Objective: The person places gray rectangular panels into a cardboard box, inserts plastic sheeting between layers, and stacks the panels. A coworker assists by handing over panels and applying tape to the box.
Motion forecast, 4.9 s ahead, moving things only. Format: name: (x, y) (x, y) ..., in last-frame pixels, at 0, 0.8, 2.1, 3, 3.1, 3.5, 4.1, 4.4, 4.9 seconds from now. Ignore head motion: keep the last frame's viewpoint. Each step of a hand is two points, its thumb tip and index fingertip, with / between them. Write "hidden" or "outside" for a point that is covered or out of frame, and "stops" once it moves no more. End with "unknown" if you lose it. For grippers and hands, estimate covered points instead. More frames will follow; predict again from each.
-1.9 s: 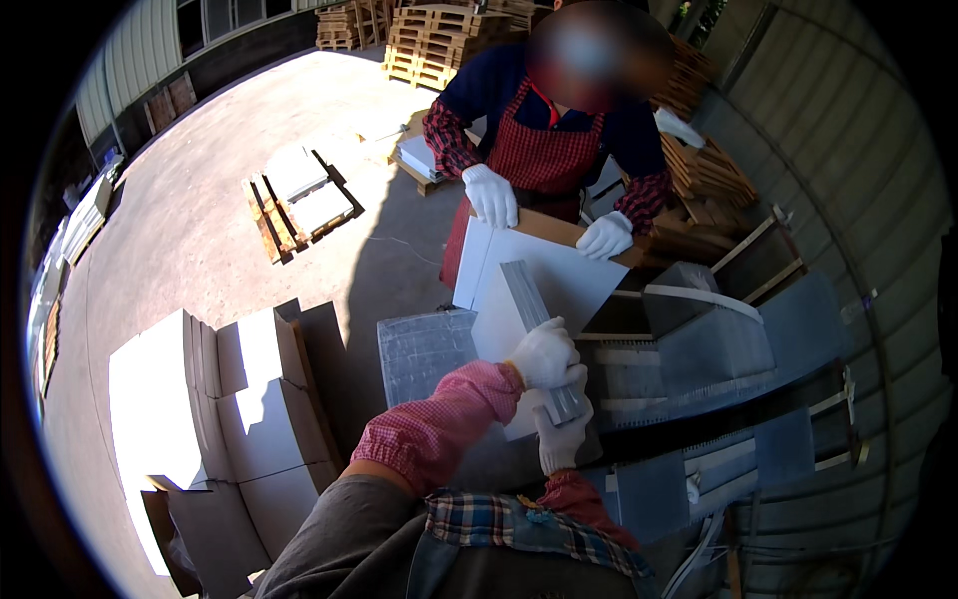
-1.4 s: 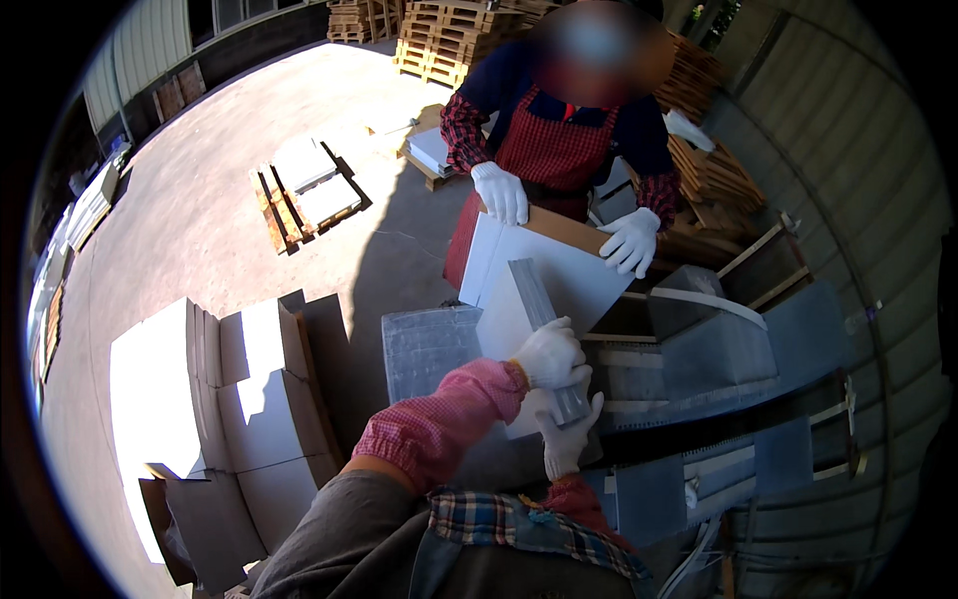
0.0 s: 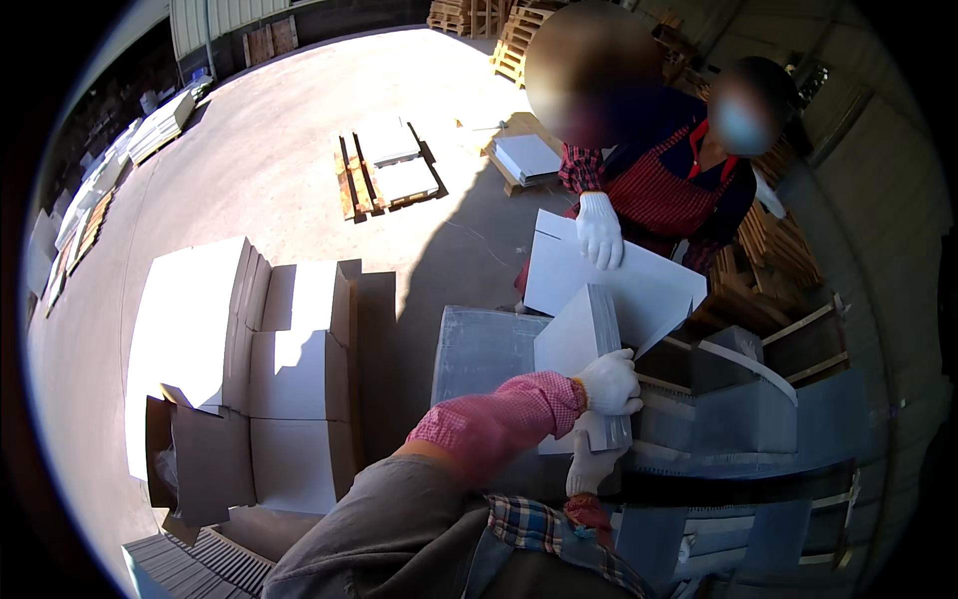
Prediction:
white cardboard box: (617, 280) (617, 280) (617, 280) (617, 280) (617, 280) (617, 280) (617, 280) (646, 322) (641, 348)
stack of gray rectangular panels: (584, 356) (582, 354) (586, 360) (576, 373) (576, 375) (566, 365) (584, 435) hidden hidden
left hand: (633, 397)/(616, 393) (636, 400)/(621, 392) (631, 400)/(622, 399) (632, 401)/(619, 395) (633, 401)/(620, 395) (649, 454)/(666, 438) (737, 231)/(747, 151) (744, 293)/(751, 232) (716, 350)/(735, 303)
right hand: (576, 430)/(617, 426) (578, 430)/(623, 424) (572, 428)/(612, 423) (573, 428)/(607, 425) (573, 428)/(608, 425) (590, 415)/(629, 399) (575, 426)/(594, 423) (566, 431)/(581, 429) (564, 439)/(582, 433)

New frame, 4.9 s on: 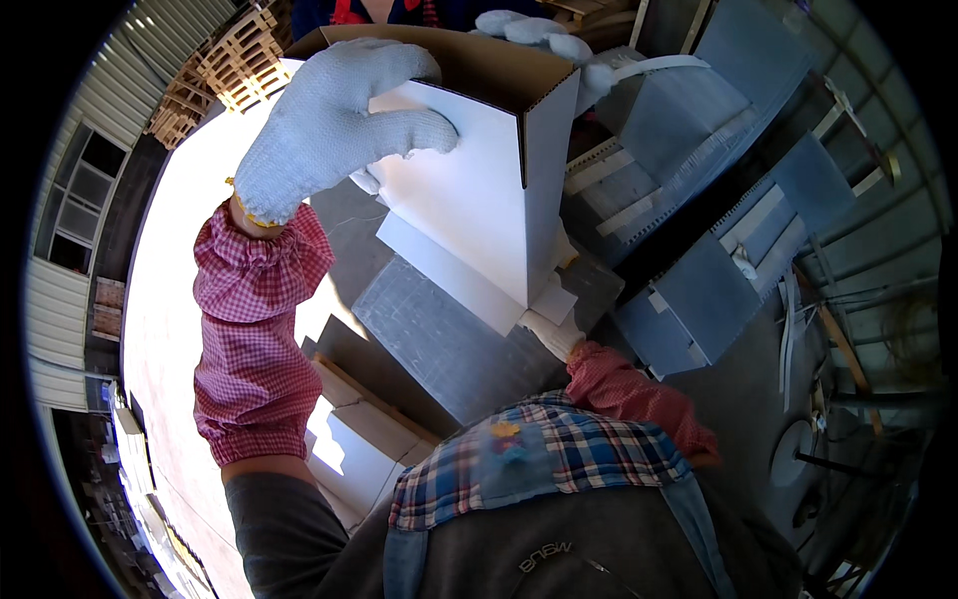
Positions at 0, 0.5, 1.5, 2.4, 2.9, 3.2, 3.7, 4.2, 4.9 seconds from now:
white cardboard box: (472, 180) (466, 226) (454, 236) (435, 247) (438, 241) (433, 242) (461, 251) (453, 252) (463, 249)
left hand: (445, 134)/(427, 71) (474, 244)/(459, 215) (474, 278)/(454, 258) (506, 258)/(483, 237) (498, 265)/(469, 242) (499, 276)/(480, 242) (514, 253)/(489, 246) (510, 239)/(493, 240) (407, 177)/(374, 176)
right hand: (512, 307)/(527, 284) (526, 331)/(545, 291) (497, 297)/(546, 214) (424, 204)/(432, 149) (466, 254)/(467, 198) (510, 295)/(522, 240) (528, 272)/(525, 247) (497, 299)/(505, 256) (501, 295)/(511, 258)

